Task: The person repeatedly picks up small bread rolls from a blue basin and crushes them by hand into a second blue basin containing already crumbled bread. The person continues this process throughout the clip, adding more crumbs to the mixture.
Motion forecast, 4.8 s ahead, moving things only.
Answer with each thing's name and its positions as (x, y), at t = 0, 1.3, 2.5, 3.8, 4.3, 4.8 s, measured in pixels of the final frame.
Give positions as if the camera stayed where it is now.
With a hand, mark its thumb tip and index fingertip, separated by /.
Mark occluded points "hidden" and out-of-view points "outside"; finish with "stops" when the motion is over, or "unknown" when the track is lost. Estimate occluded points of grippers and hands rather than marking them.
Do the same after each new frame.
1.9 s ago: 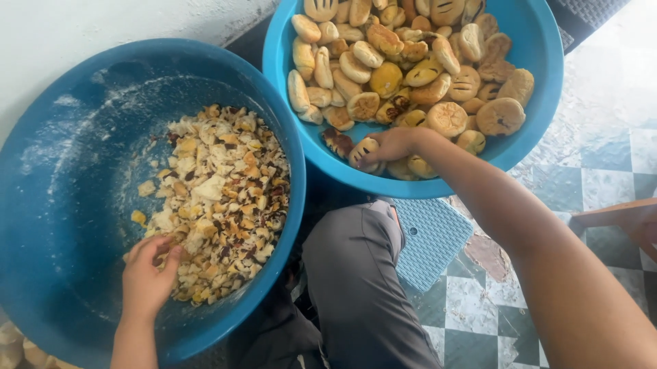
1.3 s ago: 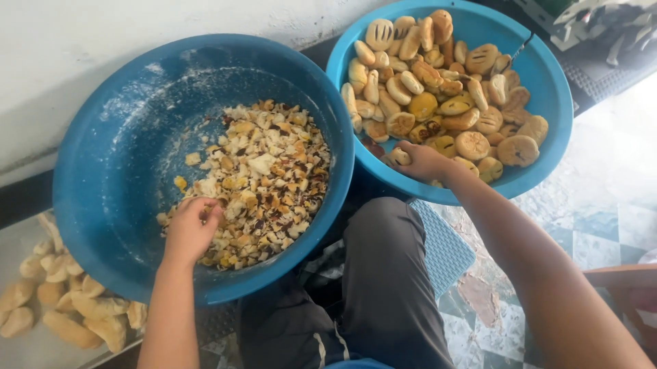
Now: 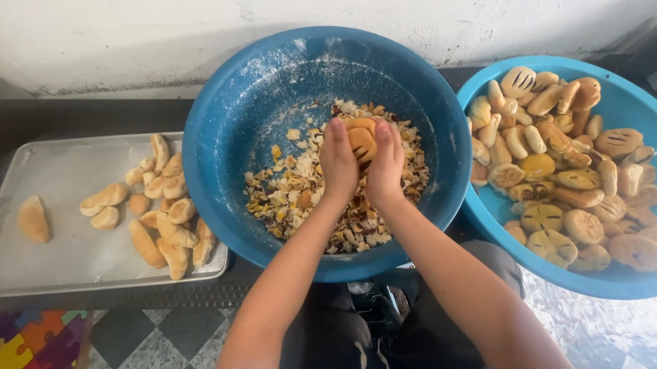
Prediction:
round slashed bun with dark filling: (360, 142) (368, 184) (348, 157) (348, 152) (345, 158) (356, 156)
left hand: (338, 118)/(355, 120) (378, 159)/(389, 171) (378, 152)/(355, 123) (342, 122)/(347, 128) (331, 125)/(348, 136) (352, 129)/(355, 150)
right hand: (383, 122)/(364, 120) (380, 153)/(379, 159) (351, 125)/(338, 129) (354, 145)/(353, 127) (355, 129)/(354, 128) (365, 130)/(361, 130)

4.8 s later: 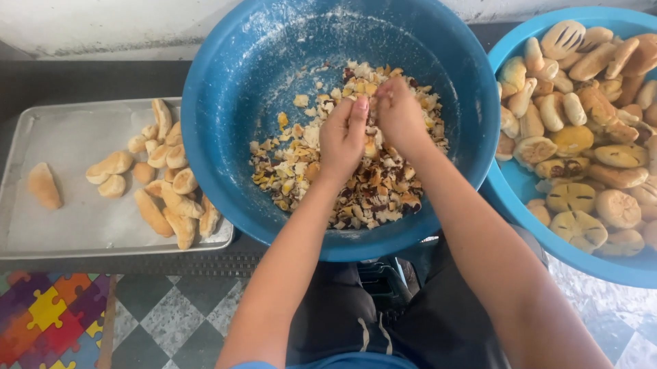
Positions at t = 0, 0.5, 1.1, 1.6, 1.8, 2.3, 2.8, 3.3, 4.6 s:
round slashed bun with dark filling: (368, 128) (356, 144) (368, 136) (399, 160) (388, 154) (377, 154) (332, 120) (329, 124) (373, 136)
left hand: (363, 98)/(366, 122) (360, 100)/(370, 111) (378, 102)/(369, 119) (421, 156)/(419, 140) (400, 129)/(398, 136) (390, 121)/(390, 131) (311, 87)/(320, 96) (297, 91)/(316, 118) (382, 108)/(382, 112)
right hand: (379, 98)/(375, 97) (363, 138)/(359, 122) (406, 167)/(409, 169) (406, 166)/(403, 131) (405, 149)/(413, 149) (399, 132)/(392, 133) (341, 116)/(355, 112) (324, 147)/(342, 140) (397, 152)/(415, 157)

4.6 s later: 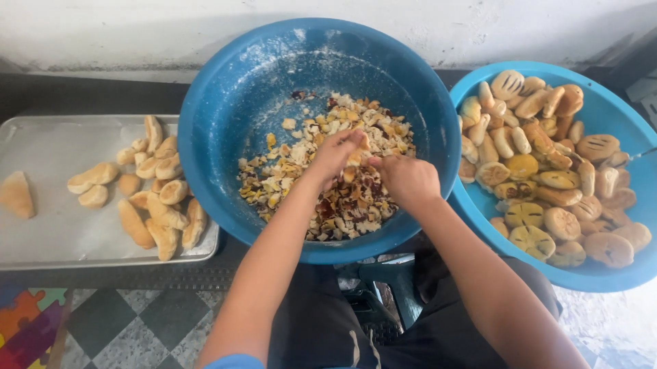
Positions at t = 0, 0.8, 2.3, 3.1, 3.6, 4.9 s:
round slashed bun with dark filling: (355, 154) (349, 147) (362, 168) (349, 156) (346, 155) (338, 144)
left hand: (363, 130)/(363, 134) (354, 111)/(343, 122) (371, 128)/(382, 155) (361, 169)/(354, 151) (345, 114)/(340, 130) (334, 113)/(343, 138)
right hand: (376, 167)/(392, 173) (350, 162)/(360, 161) (376, 151)/(377, 150) (351, 156)/(349, 147) (338, 171)/(353, 139) (340, 144)/(335, 138)

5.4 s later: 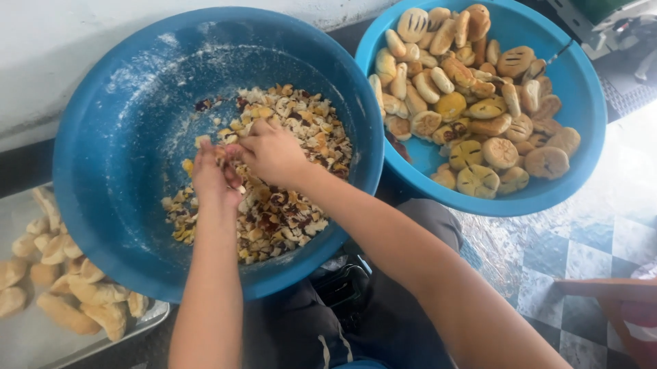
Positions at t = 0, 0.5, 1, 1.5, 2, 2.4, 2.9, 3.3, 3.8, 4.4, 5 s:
pale oblong roll with yellow filling: hidden hidden hidden (353, 119) (270, 148) (281, 156) (234, 158) (226, 165) (239, 156) (266, 164) (269, 150)
round golden bun with slits: hidden hidden hidden (336, 119) (314, 199) stops
left hand: (201, 140)/(218, 153) (230, 138)/(224, 134) (248, 144)/(242, 142) (343, 172)/(305, 122) (266, 168)/(262, 144) (295, 168)/(281, 136) (222, 148)/(228, 148) (217, 148)/(226, 158) (229, 149)/(234, 150) (265, 158)/(266, 150) (248, 147)/(255, 153)
right hand: (233, 150)/(245, 148) (407, 87)/(406, 54) (416, 109)/(437, 76) (337, 110)/(350, 88) (321, 144)/(325, 133) (294, 149)/(290, 134) (257, 147)/(239, 138) (256, 132)/(248, 135) (279, 134)/(300, 135) (276, 136)/(288, 153) (282, 135)/(274, 136)

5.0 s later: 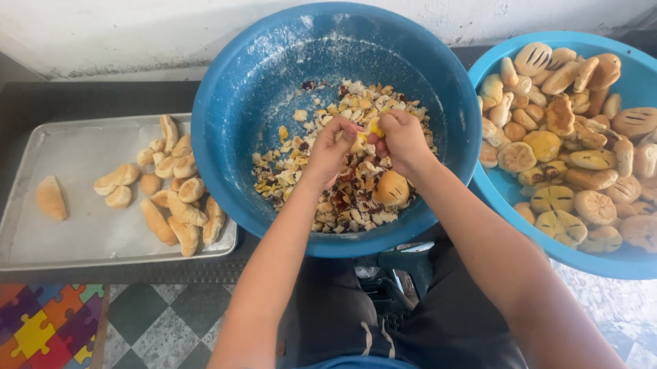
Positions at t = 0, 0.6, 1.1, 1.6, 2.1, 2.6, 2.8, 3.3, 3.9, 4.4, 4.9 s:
pale oblong roll with yellow filling: (368, 131) (344, 129) (352, 145) (345, 153) (347, 151) (348, 135) (346, 140) (353, 141) (361, 147) (359, 146) (342, 133)
left hand: (355, 122)/(356, 130) (356, 134)/(348, 111) (355, 152)/(354, 145) (365, 141)/(350, 130) (349, 125)/(354, 139) (345, 122)/(346, 123) (353, 125)/(350, 127) (359, 143)/(359, 130) (370, 145)/(373, 137) (375, 148)/(373, 137) (353, 120)/(353, 119)
right hand: (382, 122)/(373, 122) (348, 114)/(350, 117) (363, 139)/(356, 136) (382, 139)/(369, 138) (349, 161)/(356, 150) (376, 117)/(370, 115) (376, 110)/(370, 106) (360, 134)/(359, 137) (392, 129)/(375, 118) (366, 141)/(367, 138) (389, 136)/(376, 125)

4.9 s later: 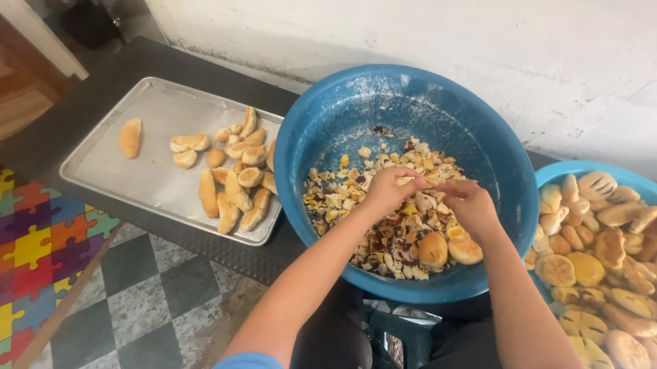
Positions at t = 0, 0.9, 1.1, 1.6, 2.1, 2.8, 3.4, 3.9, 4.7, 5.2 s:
pale oblong roll with yellow filling: (409, 181) (414, 192) (414, 186) (422, 190) (387, 174) (420, 197) (387, 176) (429, 196) (422, 181) hidden
left hand: (423, 175)/(423, 173) (425, 173)/(428, 184) (418, 168)/(419, 176) (424, 170)/(434, 185) (377, 156)/(391, 175) (422, 177)/(417, 191) (382, 150)/(386, 161) (427, 187)/(424, 189) (421, 161)/(419, 178) (432, 248)/(418, 242)
right hand: (448, 201)/(439, 187) (445, 183)/(440, 191) (443, 199)/(424, 186) (419, 192)/(428, 204) (404, 194)/(401, 193) (415, 203)/(423, 207) (401, 207)/(399, 208) (421, 205)/(427, 187) (425, 183)/(425, 179) (452, 190)/(469, 211)

